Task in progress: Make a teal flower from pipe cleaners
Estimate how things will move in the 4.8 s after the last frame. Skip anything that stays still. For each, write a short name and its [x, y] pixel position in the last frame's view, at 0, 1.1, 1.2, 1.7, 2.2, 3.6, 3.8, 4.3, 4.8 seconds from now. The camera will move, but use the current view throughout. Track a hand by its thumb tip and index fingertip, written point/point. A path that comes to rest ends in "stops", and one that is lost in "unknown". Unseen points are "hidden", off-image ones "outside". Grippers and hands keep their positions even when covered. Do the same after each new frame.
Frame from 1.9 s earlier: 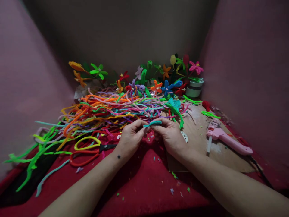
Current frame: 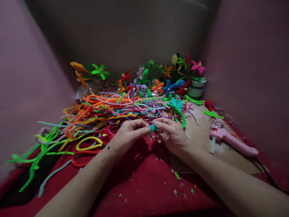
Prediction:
teal pipe cleaner petal: [153, 128] [153, 124] [154, 122] [155, 124] [159, 123] [166, 122] [166, 121] [168, 120] [165, 121]
right hand: [155, 123]/[155, 124] [153, 127]/[151, 127] [155, 123]/[155, 126] [152, 127]/[155, 132] [154, 126]/[158, 132] [153, 127]/[157, 133] [154, 126]/[158, 132] [155, 126]/[158, 128] [153, 129]/[159, 132]

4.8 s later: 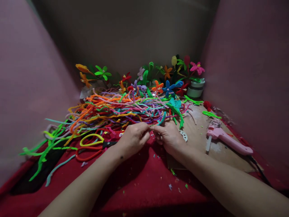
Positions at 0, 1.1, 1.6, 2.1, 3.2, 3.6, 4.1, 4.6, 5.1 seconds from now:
scissors with red and yellow handles: [96, 146] [96, 146] [94, 147] hidden [129, 129] [130, 131] [131, 132] [133, 134] [134, 136]
left hand: [147, 131]/[149, 135] [146, 131]/[146, 137] [90, 150]/[95, 149] unknown
right hand: [150, 127]/[156, 130] [150, 127]/[154, 131] [149, 128]/[154, 131] [151, 125]/[153, 129] [155, 123]/[157, 123] stops

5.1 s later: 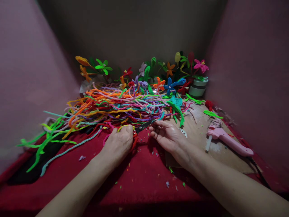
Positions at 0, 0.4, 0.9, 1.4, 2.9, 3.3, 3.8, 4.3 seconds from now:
scissors with red and yellow handles: [133, 133] [133, 133] [133, 132] [133, 133] [125, 153] [125, 152] [126, 150] [127, 150]
left hand: [128, 135]/[129, 138] [128, 135]/[129, 139] [128, 134]/[129, 137] [129, 134]/[130, 137] [122, 160]/[121, 162] [118, 159]/[122, 161] [119, 157]/[123, 160] [124, 157]/[124, 162]
right hand: [154, 122]/[157, 122] [155, 123]/[157, 122] [154, 124]/[155, 123] [153, 123]/[155, 123] [150, 125]/[152, 125] stops

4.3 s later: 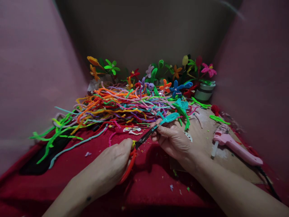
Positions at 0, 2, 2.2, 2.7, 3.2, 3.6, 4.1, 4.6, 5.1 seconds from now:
teal pipe cleaner petal: [169, 118] [158, 115] [154, 116] [146, 114] [146, 115] [154, 112] [150, 112] stops
scissors with red and yellow handles: [133, 149] [105, 133] stops
left hand: [129, 156]/[129, 161] [122, 129]/[125, 129] [153, 130]/[156, 129] [153, 123]/[149, 125] [153, 122]/[150, 128] [161, 117]/[154, 121] [157, 118]/[151, 122] [156, 120]/[151, 123] [155, 118]/[149, 121]
right hand: [157, 126]/[158, 124] [151, 132]/[151, 128] [149, 134]/[149, 132] [148, 133]/[148, 136] [151, 133]/[150, 132] [155, 126]/[156, 127] [155, 128]/[153, 127] [153, 128]/[153, 131] [152, 126]/[153, 128]

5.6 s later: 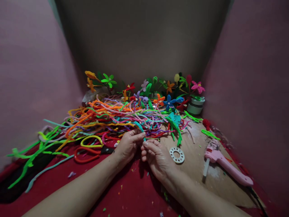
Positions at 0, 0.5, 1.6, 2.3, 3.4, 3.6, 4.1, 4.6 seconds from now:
teal pipe cleaner petal: [140, 128] [140, 129] [143, 130] [154, 134] [153, 137] [153, 137] [154, 136] [156, 138]
left hand: [146, 134]/[143, 137] [146, 134]/[143, 137] [147, 137]/[140, 142] [154, 143]/[151, 147] [149, 136]/[147, 138] [149, 135]/[147, 139] [153, 143]/[151, 141] [151, 142]/[149, 143]
right hand: [144, 142]/[146, 143] [145, 146]/[148, 147] [142, 144]/[143, 147] [151, 137]/[150, 138] [150, 140]/[152, 142] [152, 138]/[153, 140] [150, 138]/[152, 139] [150, 139]/[152, 145]

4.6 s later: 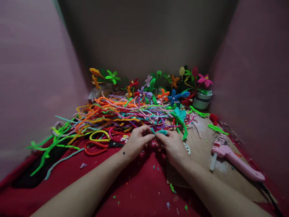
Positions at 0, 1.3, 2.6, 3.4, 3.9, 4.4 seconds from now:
left hand: [156, 136]/[154, 137] [154, 136]/[151, 140] [151, 134]/[153, 147] stops

